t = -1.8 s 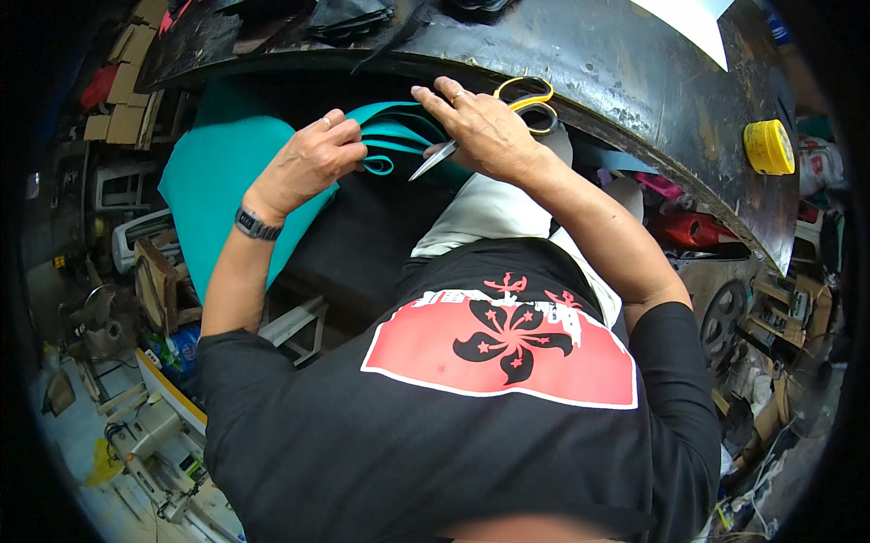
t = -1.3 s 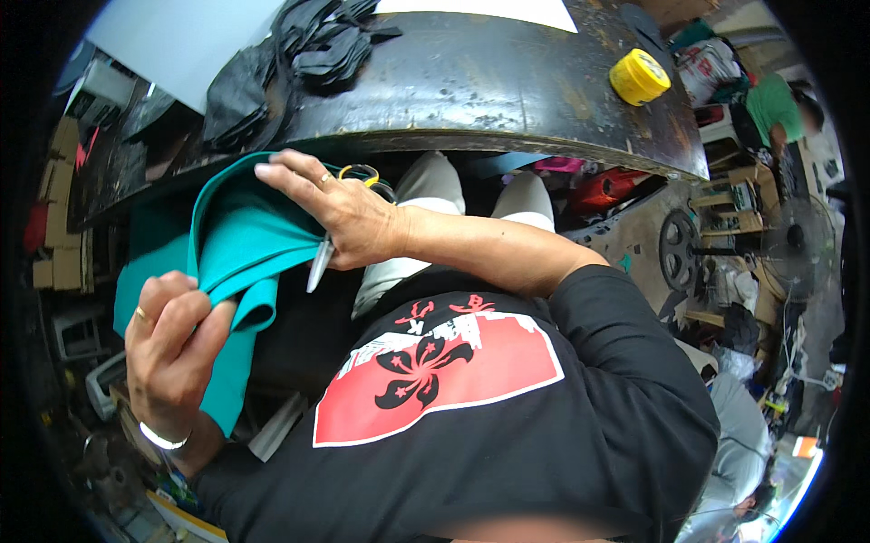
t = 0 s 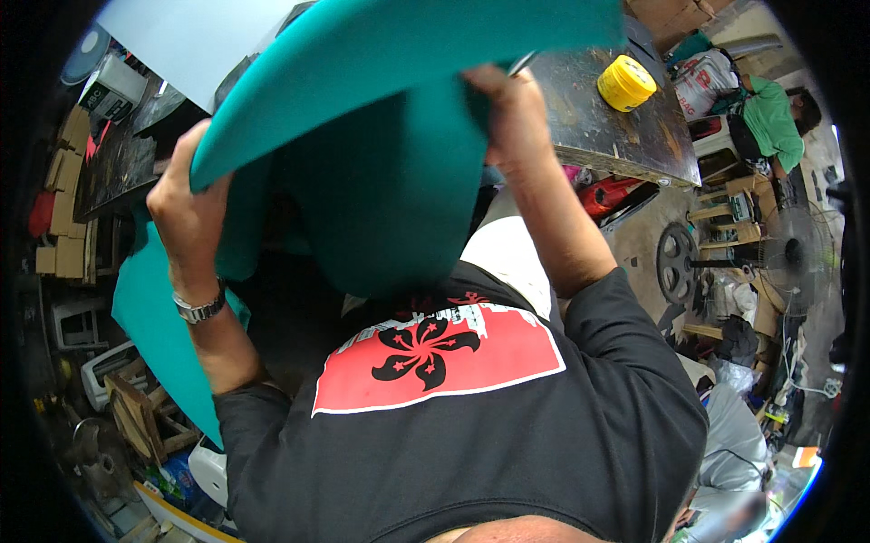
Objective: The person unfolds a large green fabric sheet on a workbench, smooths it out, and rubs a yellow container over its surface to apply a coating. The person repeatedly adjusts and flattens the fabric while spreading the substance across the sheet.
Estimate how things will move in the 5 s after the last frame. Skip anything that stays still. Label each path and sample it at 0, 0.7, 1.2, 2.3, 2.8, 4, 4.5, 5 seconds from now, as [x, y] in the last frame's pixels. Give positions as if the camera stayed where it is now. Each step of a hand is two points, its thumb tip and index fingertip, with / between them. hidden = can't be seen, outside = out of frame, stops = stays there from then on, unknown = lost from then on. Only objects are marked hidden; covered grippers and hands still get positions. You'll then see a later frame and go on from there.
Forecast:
large green fabric sheet: [387, 122] [502, 145] [514, 147] [390, 113] stops
folded green fabric sheet: [156, 326] [156, 326] [156, 326] [156, 326] [191, 322] [221, 310] [206, 243] [201, 252]
yellow and black scissors: [517, 68] hidden hidden [583, 131] [352, 237] [326, 270] [380, 256] [364, 237]
left hand: [228, 151]/[210, 118] [370, 127]/[423, 9] [381, 122]/[356, 56] [283, 251]/[269, 236] [235, 372]/[252, 365] [266, 358]/[262, 351] [291, 230]/[288, 218] [271, 217]/[272, 211]
right hand: [459, 63]/[445, 54] [702, 65]/[692, 59] [696, 68]/[691, 70] [584, 145]/[554, 113] [336, 266]/[328, 245] [324, 288]/[330, 271] [361, 310]/[357, 292] [339, 267]/[324, 246]

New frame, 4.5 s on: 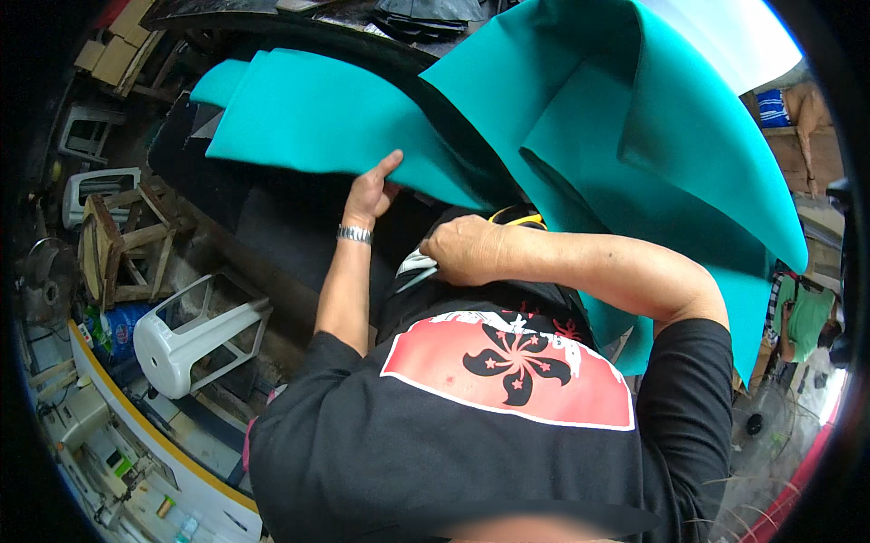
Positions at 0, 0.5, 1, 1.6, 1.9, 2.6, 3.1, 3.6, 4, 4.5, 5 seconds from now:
folded green fabric sheet: [333, 122] [315, 127] [307, 147] [356, 166] [360, 125] [327, 124] [384, 115] [385, 115] [384, 120] stops
yellow and black scissors: [483, 238] [481, 212] [455, 174] [459, 233] [453, 200] [397, 154] [399, 323] [403, 312] [422, 284] [423, 275] [432, 292]
left hand: [397, 155]/[397, 139] [381, 128]/[384, 122] [349, 178]/[359, 162] [385, 161]/[389, 152] [414, 157]/[405, 135] [350, 111]/[366, 102] [344, 102]/[358, 92] [337, 94]/[351, 88] [332, 95]/[351, 91] [335, 100]/[345, 91] [327, 104]/[345, 102]
right hand: [437, 279]/[438, 257] [438, 224]/[434, 195] [407, 181]/[405, 152] [403, 252]/[391, 209] [392, 210]/[384, 163] [348, 164]/[342, 165] [393, 324]/[343, 282] [388, 318]/[366, 282] [426, 273]/[367, 237] [419, 281]/[352, 227] [431, 311]/[366, 294]

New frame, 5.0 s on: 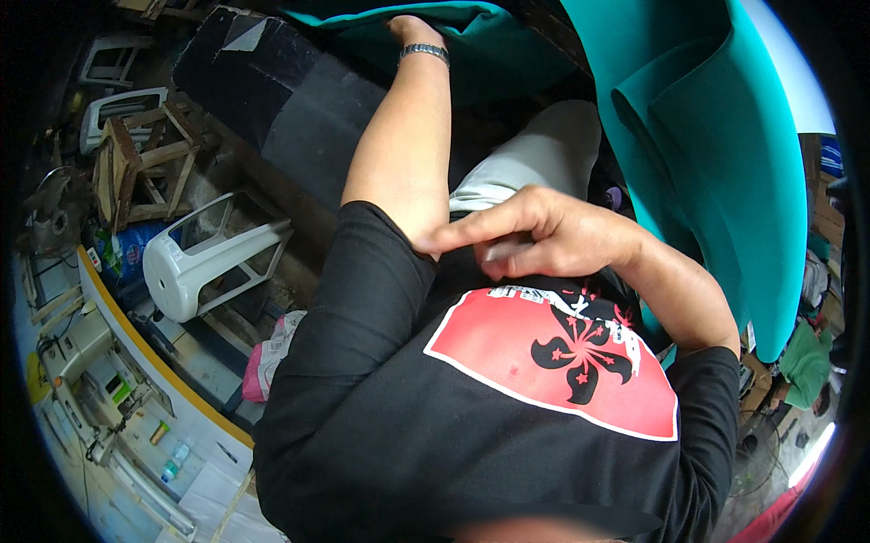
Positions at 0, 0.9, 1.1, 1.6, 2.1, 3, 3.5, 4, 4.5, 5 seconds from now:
folded green fabric sheet: [455, 43] [443, 47] [442, 52] [445, 64] [478, 55] stops
yellow and black scissors: [500, 250] [520, 215] [523, 162] [493, 182] [561, 201] [752, 385] [723, 290] outside outside outside
left hand: [385, 21]/[405, 23] [378, 27]/[396, 32] [379, 29]/[395, 36] [377, 42]/[389, 44] [389, 40]/[410, 31] [720, 200]/[723, 197] [699, 301]/[722, 278] outside unknown
right hand: [491, 270]/[420, 239] [490, 253]/[446, 207] [523, 168]/[479, 153] [500, 195]/[491, 178] [474, 215]/[448, 196] [802, 373]/[810, 351] [769, 288]/[775, 255] [707, 258]/[699, 235] [634, 212]/[660, 161] [607, 184]/[637, 122]

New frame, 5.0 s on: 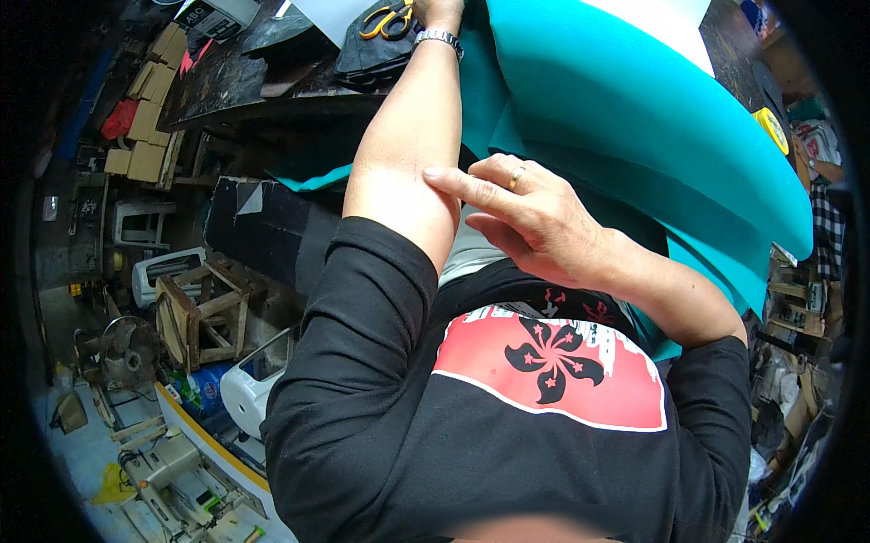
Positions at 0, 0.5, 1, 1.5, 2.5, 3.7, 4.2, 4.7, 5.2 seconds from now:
yellow container: [771, 130] [771, 130] [771, 130] [771, 130] [751, 117] [634, 6] stops
flat dark grey fabric piece: [768, 90] [768, 90] [768, 90] [768, 90] [768, 90] [772, 91] [764, 84] [765, 105] [797, 318]
left hand: outside outside outside [387, 5]/outside [609, 210]/[633, 201] [635, 143]/[669, 81] [635, 142]/[658, 74] [627, 132]/[651, 68] [623, 137]/[645, 75]
right hand: [485, 216]/[432, 173] [474, 224]/[413, 165] [491, 293]/[439, 265] [675, 213]/[671, 183] [738, 121]/[765, 105] [762, 124]/[771, 106] [754, 110]/[762, 90] [771, 119]/[764, 107] [800, 371]/[806, 354]

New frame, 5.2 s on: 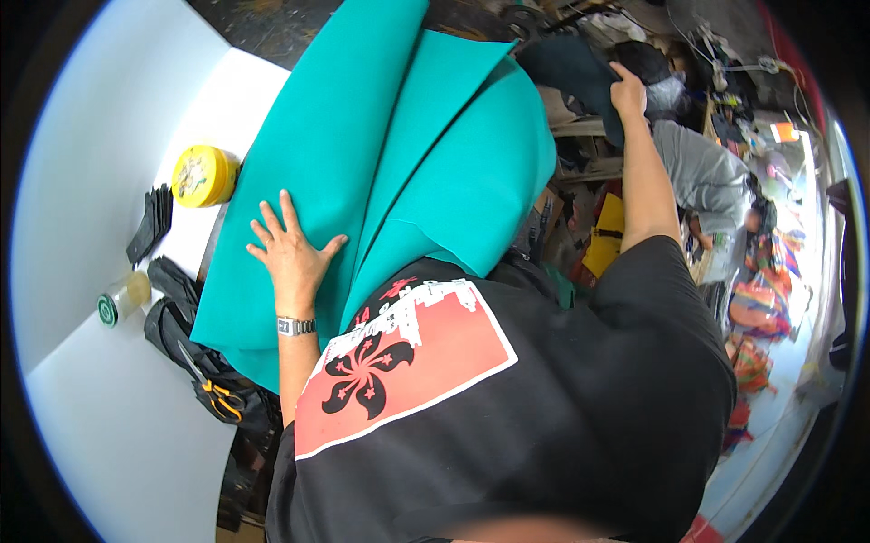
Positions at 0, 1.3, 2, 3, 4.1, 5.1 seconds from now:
large green fabric sheet: [374, 176] [374, 176] [369, 180] [365, 138] [355, 140] [364, 124]
flat dark grey fabric piece: [571, 71] [523, 231] hidden hidden hidden hidden
left hand: [338, 241]/[281, 191] [334, 238]/[274, 186] [342, 231]/[278, 186] [335, 179]/[274, 186] [281, 190]/[258, 210] [316, 153]/[301, 182]
right hand: [619, 82]/[610, 61] [529, 125]/[524, 122] [487, 67]/[490, 69] [410, 9]/[414, 8] [406, 1]/[412, 1] [388, 8]/[392, 4]

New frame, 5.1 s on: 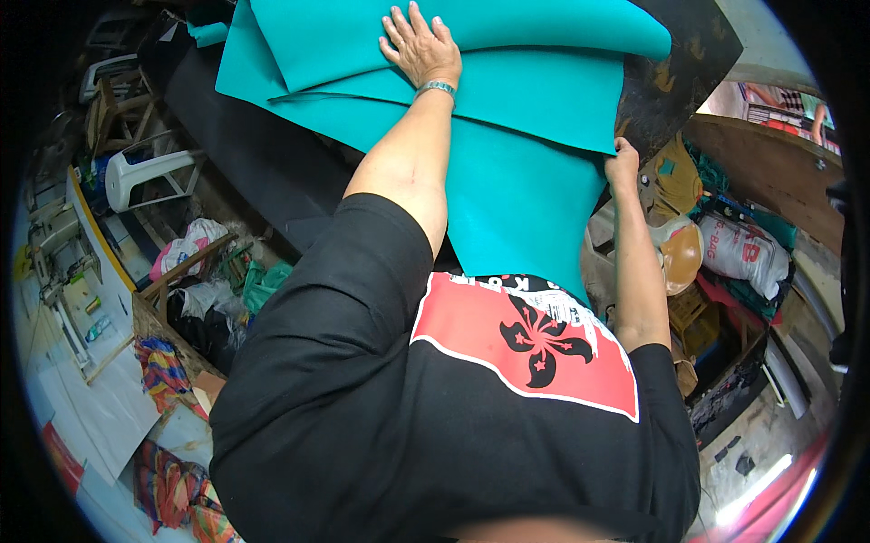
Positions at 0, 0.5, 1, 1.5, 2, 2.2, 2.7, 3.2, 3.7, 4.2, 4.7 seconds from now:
large green fabric sheet: [469, 95] [481, 97] [519, 98] [537, 86] [551, 90] [524, 72] [551, 80] [568, 89] [507, 107] [507, 108] [526, 123]
left hand: [434, 23]/[407, 7] [439, 21]/[415, 3] [415, 115]/[435, 66] outside [360, 70]/[325, 52] [407, 93]/[385, 66] [489, 85]/[477, 71] [514, 116]/[515, 104] [369, 314]/[360, 305] [367, 325]/[359, 318] [362, 331]/[356, 324]
right hand: [602, 142]/[607, 148] [601, 147]/[604, 145] [676, 157]/[675, 156] [671, 136]/[664, 119] [767, 155]/[763, 157] [726, 134]/[728, 142] [682, 184]/[676, 178] [762, 144]/[751, 132] [678, 167]/[673, 185] [661, 184]/[650, 191] [604, 281]/[610, 286]

